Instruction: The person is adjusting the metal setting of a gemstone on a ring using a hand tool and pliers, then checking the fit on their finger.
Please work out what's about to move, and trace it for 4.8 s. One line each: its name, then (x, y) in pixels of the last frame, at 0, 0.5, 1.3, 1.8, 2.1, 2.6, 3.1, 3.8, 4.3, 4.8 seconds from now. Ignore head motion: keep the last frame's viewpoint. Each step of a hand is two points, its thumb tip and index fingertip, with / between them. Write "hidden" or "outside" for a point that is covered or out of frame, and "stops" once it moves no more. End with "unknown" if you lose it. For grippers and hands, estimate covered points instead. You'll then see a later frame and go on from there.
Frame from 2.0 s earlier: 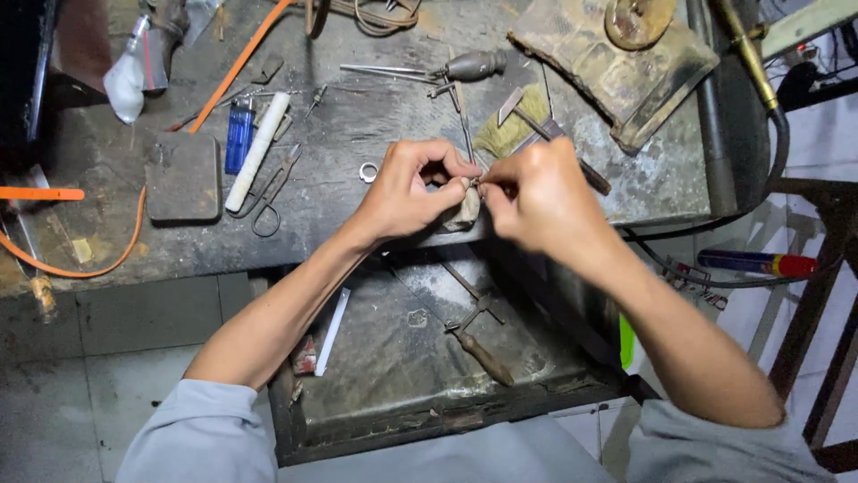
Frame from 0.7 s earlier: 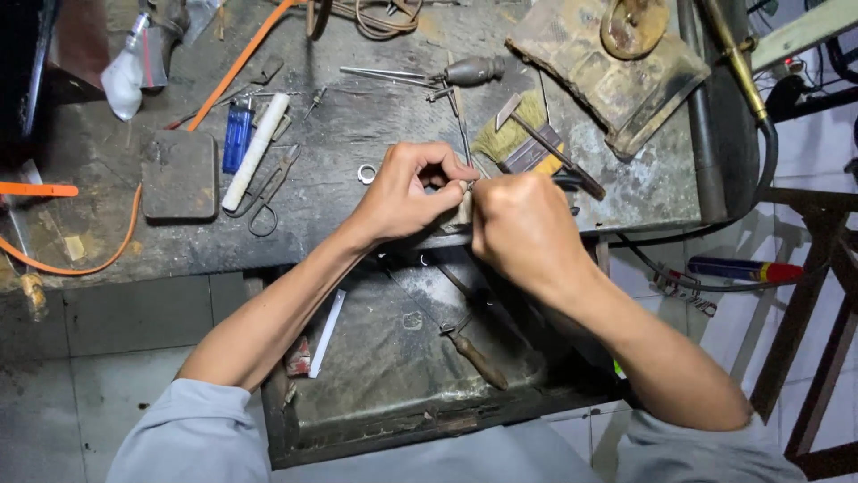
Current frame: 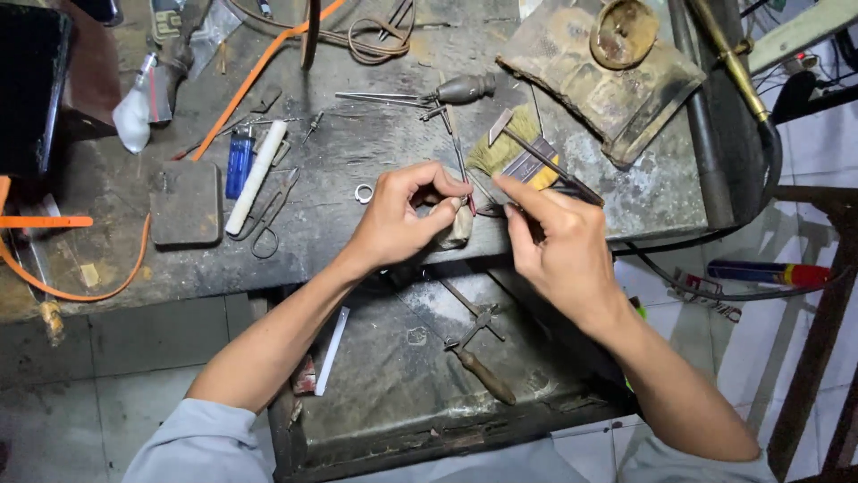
right hand: (513, 210)/(494, 186) (483, 208)/(466, 202) (488, 207)/(475, 178) (485, 217)/(473, 205) (482, 218)/(467, 209) (482, 219)/(465, 212) (480, 219)/(465, 212) (478, 221)/(469, 224) stops

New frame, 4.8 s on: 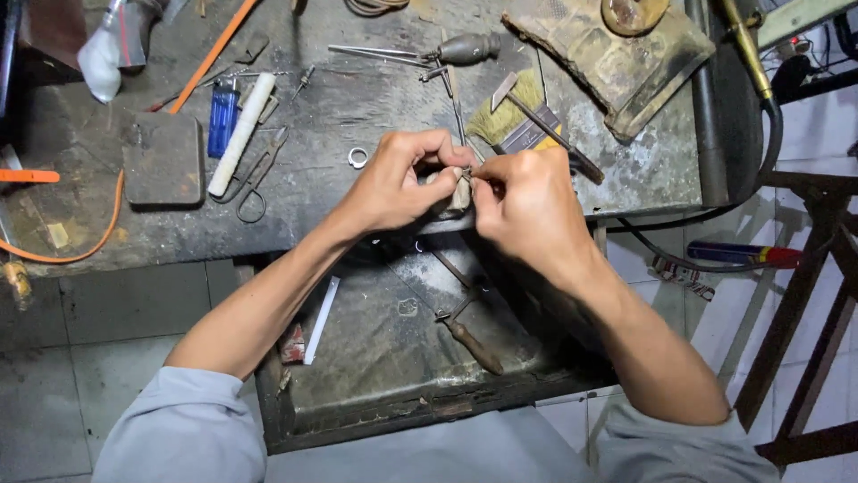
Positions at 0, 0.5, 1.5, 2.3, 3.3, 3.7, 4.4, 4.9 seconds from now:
right hand: (477, 192)/(475, 199) (477, 196)/(477, 207) (483, 188)/(464, 183) (476, 192)/(472, 195) (481, 190)/(467, 192) (480, 188)/(462, 180) (484, 187)/(468, 175) (486, 186)/(466, 172)

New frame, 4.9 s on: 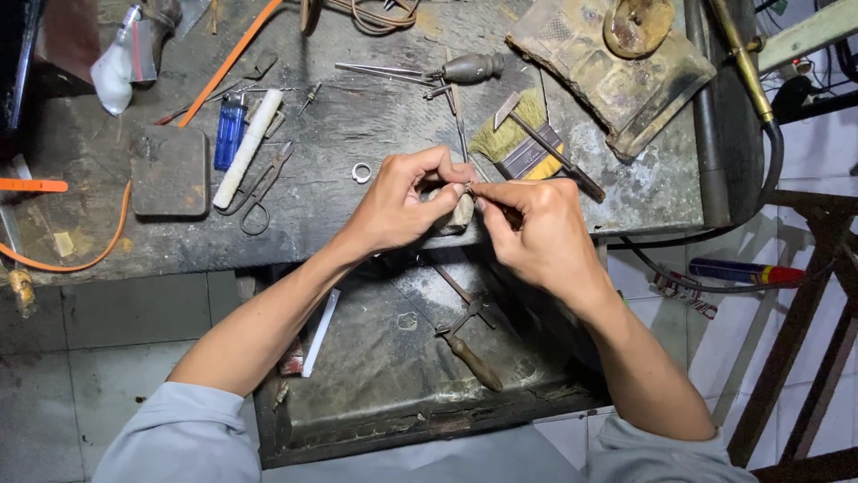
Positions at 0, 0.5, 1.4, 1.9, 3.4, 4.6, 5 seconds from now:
setting tool with round brown wooden handle: (507, 212) (506, 206) hidden hidden hidden (521, 43) (520, 50)
left hand: (458, 191)/(459, 188) (459, 193)/(460, 191) (461, 193)/(462, 190) (460, 191)/(462, 187) (462, 192)/(462, 188) (464, 187)/(462, 185) (456, 175)/(463, 168)
right hand: (488, 203)/(469, 189) (486, 203)/(475, 200) (482, 204)/(482, 211) (482, 207)/(481, 215) (477, 212)/(481, 217) (532, 84)/(508, 46) (507, 75)/(493, 37)

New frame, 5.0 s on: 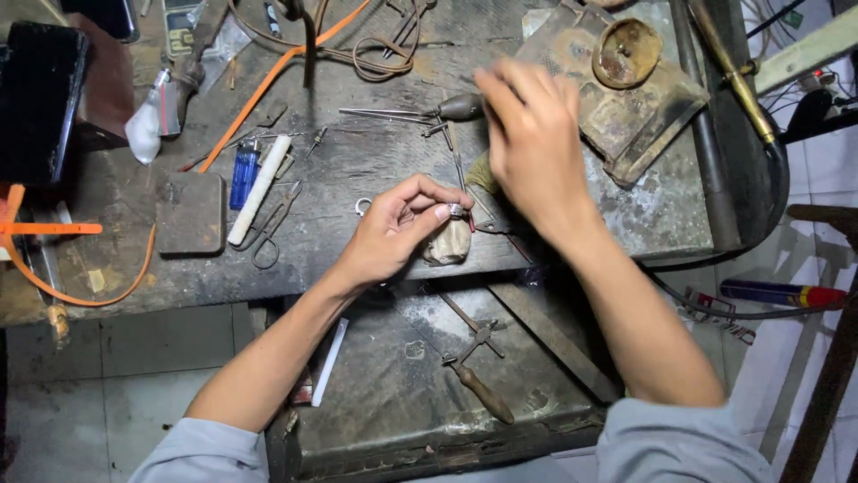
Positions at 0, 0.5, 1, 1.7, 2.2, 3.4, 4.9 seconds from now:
silver gemstone ring: (456, 211) (457, 221) (460, 238) (460, 239) (461, 238) (458, 239) (470, 252)
left hand: (448, 208)/(455, 201) (452, 224)/(460, 206) (462, 239)/(462, 230) (456, 235)/(460, 234) (457, 234)/(459, 235) (459, 240)/(459, 234) (453, 250)/(459, 242)
right hand: (496, 112)/(478, 79) (461, 233)/(468, 219) (464, 239)/(472, 230) (463, 239)/(471, 232) (463, 240)/(469, 233) (462, 237)/(471, 232) (466, 253)/(479, 252)

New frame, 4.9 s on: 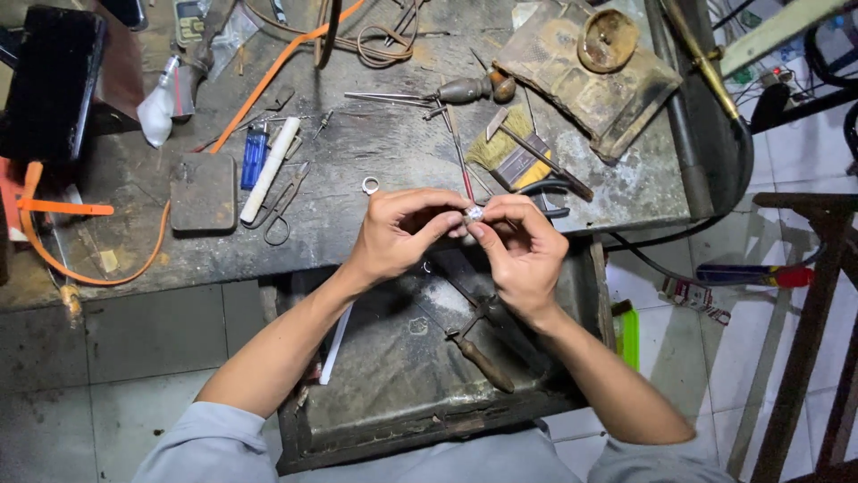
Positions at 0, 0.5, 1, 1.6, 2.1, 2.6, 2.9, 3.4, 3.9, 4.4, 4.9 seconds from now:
silver gemstone ring: (473, 215) (458, 249) (461, 264) (471, 197) (501, 144) (497, 156) (454, 194) (456, 218) (457, 229) (455, 233) (455, 226)
left hand: (458, 213)/(464, 204) (464, 261)/(460, 237) (462, 268)/(475, 246) (410, 187)/(395, 230) (406, 194)/(418, 224) (420, 198)/(426, 167) (453, 194)/(456, 153) (459, 218)/(454, 175) (453, 229)/(454, 182) (449, 236)/(450, 180) (448, 234)/(439, 176)
right hand: (468, 218)/(481, 216) (471, 257)/(477, 251) (406, 367)/(375, 312) (391, 267)/(400, 201) (434, 202)/(436, 177) (410, 306)/(365, 206) (399, 356)/(338, 272) (389, 352)/(329, 270) (395, 354)/(339, 283) (411, 377)/(340, 299) (459, 363)/(362, 289)

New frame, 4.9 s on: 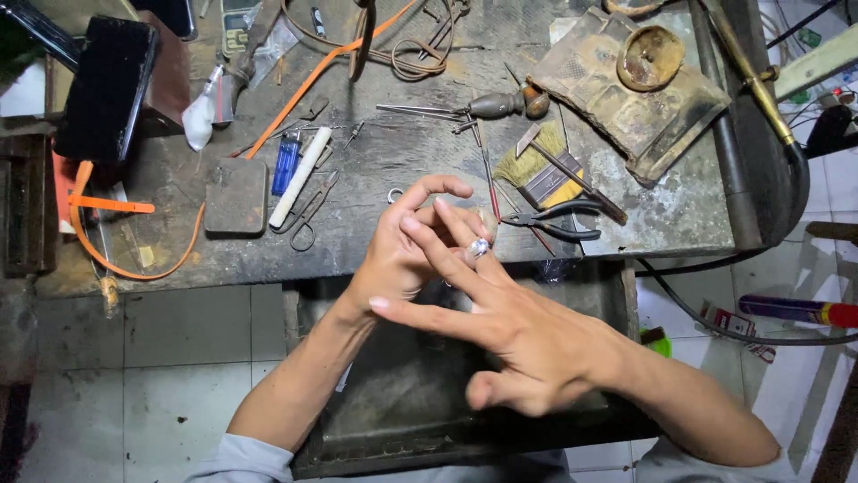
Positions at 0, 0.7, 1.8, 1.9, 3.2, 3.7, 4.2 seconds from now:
silver gemstone ring: (479, 248) (463, 239) (483, 238) (484, 237) (490, 262) (492, 261) (482, 232)
left hand: (471, 255)/(466, 195) (458, 243)/(471, 212) (468, 226)/(492, 235) (470, 225)/(494, 237) (486, 256)/(491, 246) (486, 257)/(496, 242) (484, 241)/(481, 200)
right hand: (472, 396)/(380, 307) (472, 254)/(490, 210) (475, 248)/(487, 207) (474, 248)/(488, 214) (478, 273)/(495, 248) (482, 273)/(501, 242) (524, 264)/(540, 246)

